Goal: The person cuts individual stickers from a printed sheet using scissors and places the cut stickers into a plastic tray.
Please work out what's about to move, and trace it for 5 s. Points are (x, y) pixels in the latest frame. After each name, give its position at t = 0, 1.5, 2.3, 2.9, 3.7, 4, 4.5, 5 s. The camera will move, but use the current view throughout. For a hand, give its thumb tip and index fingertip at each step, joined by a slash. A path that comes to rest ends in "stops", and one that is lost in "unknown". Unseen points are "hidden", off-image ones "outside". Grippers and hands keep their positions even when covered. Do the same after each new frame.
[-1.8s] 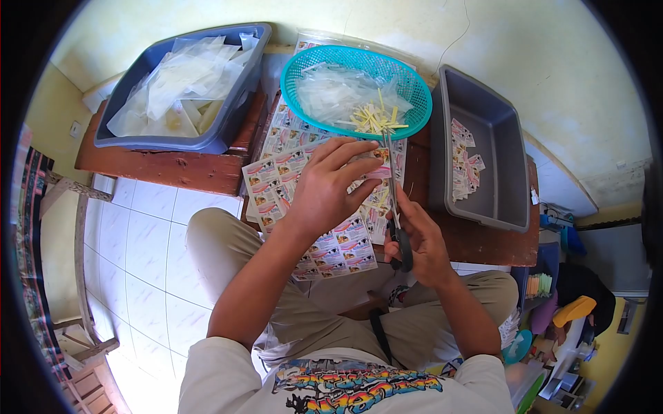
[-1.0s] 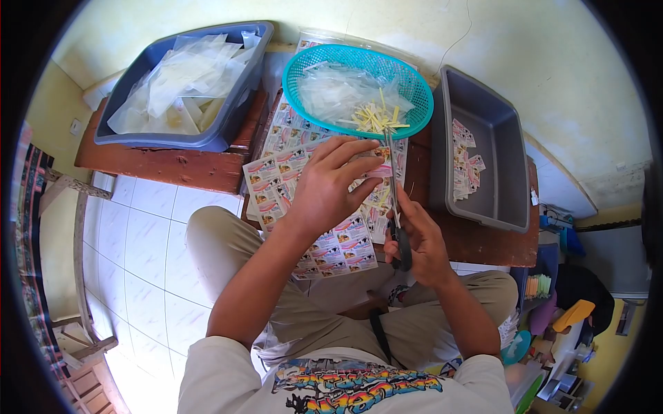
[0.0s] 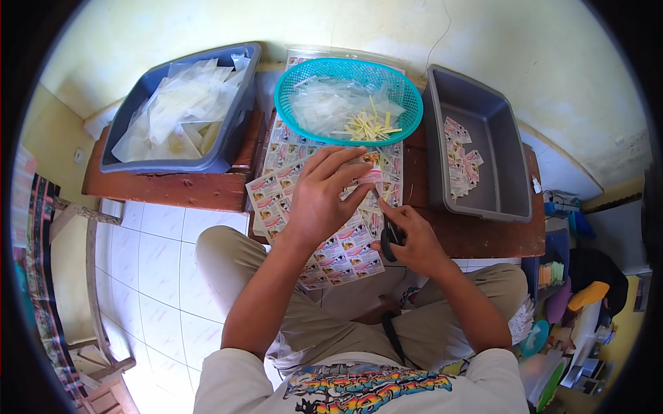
small stack of cut stickers: (370, 172) (371, 176) (386, 167) (390, 147) (459, 164) (470, 153) (465, 149) (463, 155)
left hand: (366, 186)/(367, 166) (373, 195)/(369, 167) (371, 194)/(374, 159) (382, 149)/(379, 138) (464, 178)/(483, 147) (476, 176)/(488, 148) (471, 165)/(479, 138) (470, 169)/(478, 144)
right hand: (376, 248)/(380, 198) (389, 198)/(389, 177) (397, 157)/(388, 145) (407, 141)/(400, 128) (485, 163)/(476, 158) (492, 161)/(485, 156) (488, 155)/(483, 146) (486, 156)/(482, 149)

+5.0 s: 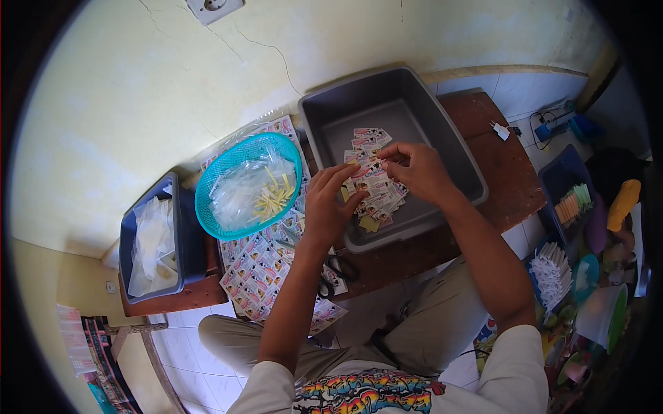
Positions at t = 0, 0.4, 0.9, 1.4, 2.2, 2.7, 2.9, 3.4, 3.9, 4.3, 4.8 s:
small stack of cut stickers: (371, 171) (392, 171) (372, 181) stops
strip of printed stickers: hidden hidden hidden hidden (260, 279) (260, 279) (260, 279) (261, 275) (267, 271) stops
left hand: (366, 194)/(357, 165) (368, 199)/(362, 169) (346, 203)/(341, 184) (271, 266)/(262, 253) (267, 293)/(241, 272) (266, 294)/(245, 275) (265, 291)/(245, 273) (265, 292)/(250, 275) (274, 291)/(260, 280) (275, 288)/(262, 278) (277, 287)/(265, 277)
right hand: (385, 164)/(380, 156) (395, 159)/(393, 149) (378, 166)/(371, 150) (301, 242)/(291, 230) (279, 278)/(268, 263) (285, 277)/(273, 260) (285, 278)/(273, 261) (277, 272)/(271, 253) (284, 264)/(280, 247) (289, 272)/(280, 252) (326, 287)/(314, 259)

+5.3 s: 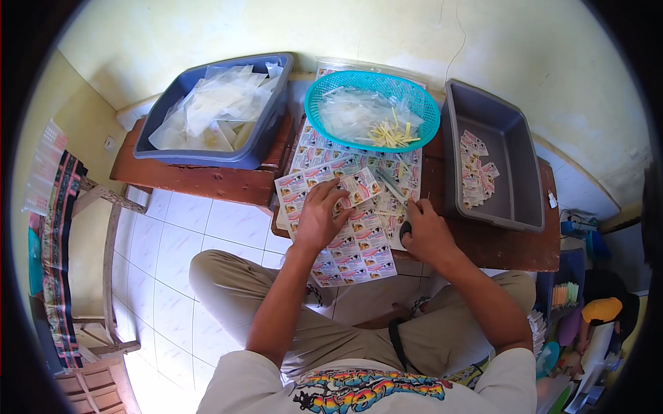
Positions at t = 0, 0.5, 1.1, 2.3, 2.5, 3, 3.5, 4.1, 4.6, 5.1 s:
black-handled scissors: (406, 209) (404, 219) (395, 232) stops
right hand: (410, 235)/(413, 204) (398, 252)/(405, 206) (387, 253)/(386, 212) (385, 251)/(383, 211) stops

